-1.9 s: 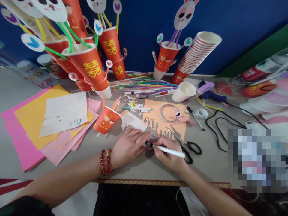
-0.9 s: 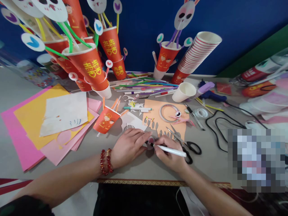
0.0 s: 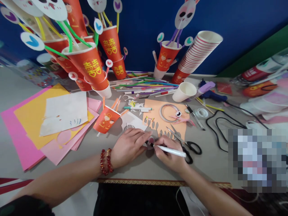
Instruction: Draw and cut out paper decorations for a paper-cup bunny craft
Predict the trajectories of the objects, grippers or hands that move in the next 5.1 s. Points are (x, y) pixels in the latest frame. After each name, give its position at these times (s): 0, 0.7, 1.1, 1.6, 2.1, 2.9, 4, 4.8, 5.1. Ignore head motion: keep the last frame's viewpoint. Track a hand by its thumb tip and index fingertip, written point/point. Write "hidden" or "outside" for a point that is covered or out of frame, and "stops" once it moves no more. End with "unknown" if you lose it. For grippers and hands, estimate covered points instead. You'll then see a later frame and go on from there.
white marker with black tip: (170, 150) (170, 150) (170, 150) (172, 150) (172, 150) (173, 149) (171, 150) (177, 147) (175, 147)
right hand: (156, 145)/(157, 148) (156, 146)/(157, 149) (157, 145)/(157, 149) (158, 144)/(159, 149) (157, 144)/(159, 149) (158, 143)/(159, 148) (157, 145)/(159, 149) (162, 142)/(164, 145) (161, 142)/(162, 146)

